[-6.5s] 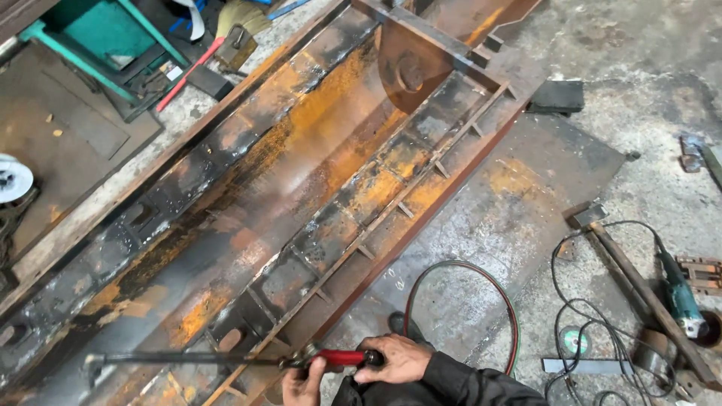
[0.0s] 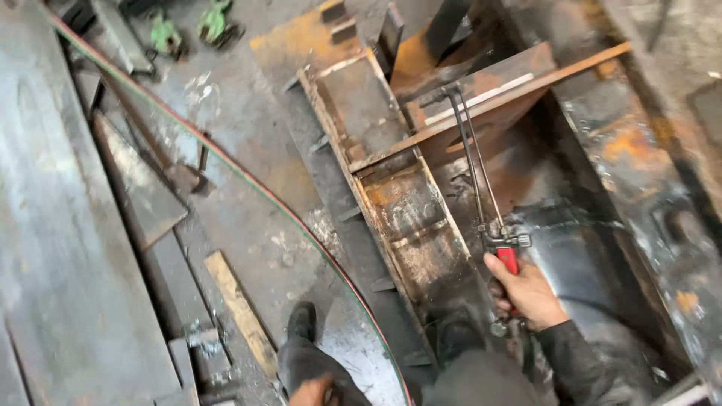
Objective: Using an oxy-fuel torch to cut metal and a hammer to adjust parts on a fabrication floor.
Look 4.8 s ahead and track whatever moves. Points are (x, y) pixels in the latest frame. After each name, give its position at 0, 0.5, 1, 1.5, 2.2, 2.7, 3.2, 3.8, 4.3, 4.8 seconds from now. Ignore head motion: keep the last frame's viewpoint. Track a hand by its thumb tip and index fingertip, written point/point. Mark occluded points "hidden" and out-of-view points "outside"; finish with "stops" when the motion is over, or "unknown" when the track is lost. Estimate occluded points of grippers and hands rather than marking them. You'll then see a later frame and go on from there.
red-handled oxy-fuel cutting torch: (499, 231) (540, 250) (570, 269) (562, 260) (554, 251) (543, 244) (544, 274) (543, 303) (542, 304) (535, 311)
small red lighter: hidden hidden hidden hidden hidden (425, 259) (438, 175) (484, 177) (489, 182) (506, 180)
right hand: (488, 266)/(498, 282) (535, 273)/(531, 280) (565, 291)/(555, 290) (556, 281)/(542, 283) (544, 271)/(542, 278) (540, 278)/(537, 283) (540, 303)/(535, 303) (538, 338)/(539, 332) (539, 335)/(539, 335) (534, 346)/(542, 337)

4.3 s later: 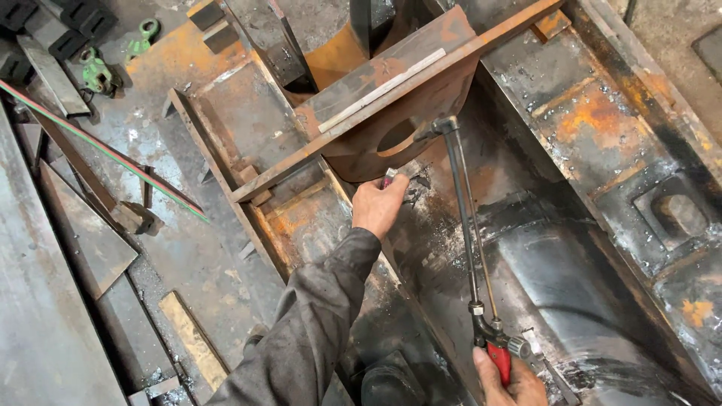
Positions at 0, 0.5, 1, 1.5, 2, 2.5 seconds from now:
red-handled oxy-fuel cutting torch: (485, 316) (484, 322) (554, 331) (565, 305) (571, 318) (573, 323)
small red lighter: (389, 178) (411, 173) (406, 287) (290, 158) (303, 125) (303, 122)
left hand: (402, 178)/(396, 197) (429, 165)/(411, 185) (420, 293)/(401, 290) (314, 161)/(300, 162) (314, 134)/(300, 124) (314, 136)/(298, 123)
right hand: (480, 357)/(484, 354) (483, 367)/(493, 353) (523, 354)/(526, 356) (539, 318)/(539, 330) (541, 329)/(546, 342) (539, 331)/(544, 345)

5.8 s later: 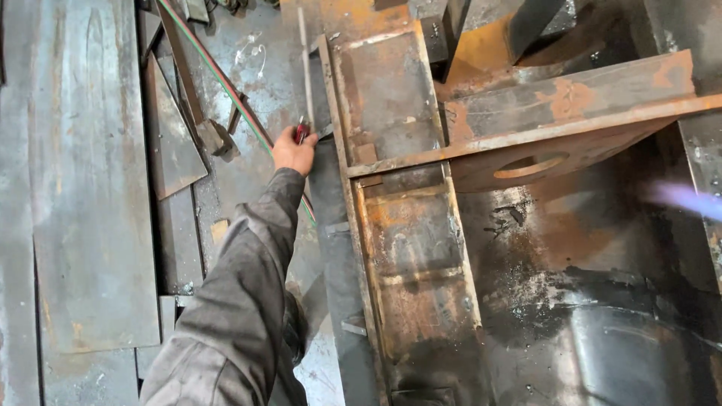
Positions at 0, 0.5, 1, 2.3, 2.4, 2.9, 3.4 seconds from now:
red-handled oxy-fuel cutting torch: hidden (601, 370) (537, 336) (499, 322) (502, 317) hidden hidden
thin steel ruler: (306, 68) (300, 94) (300, 94) (300, 94) (300, 94) hidden hidden
left hand: (310, 135)/(299, 133) (342, 181)/(332, 199) outside outside outside/(474, 402) (399, 284)/(390, 284) unknown

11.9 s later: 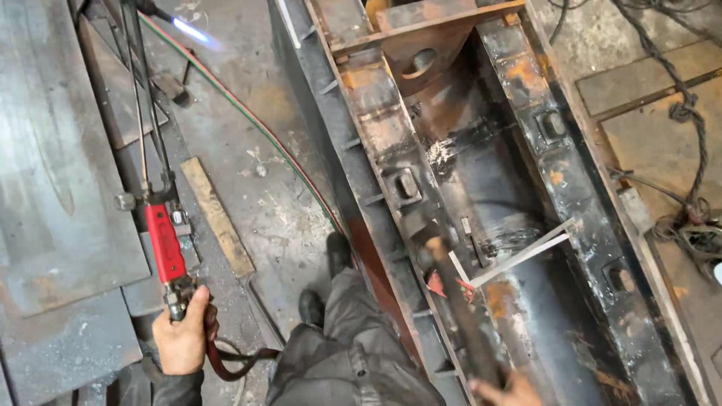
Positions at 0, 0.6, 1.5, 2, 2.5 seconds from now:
red-handled oxy-fuel cutting torch: (157, 197) (260, 133) (353, 102) (350, 89) (335, 86)
dark-handled hammer: (463, 316) (457, 192) (449, 170) stops
left hand: (205, 293)/(208, 305) (272, 209)/(268, 223) (339, 160)/(329, 169) (328, 149)/(318, 155) (321, 144)/(310, 148)
right hand: (477, 389)/(487, 377) (449, 249)/(451, 263) unknown

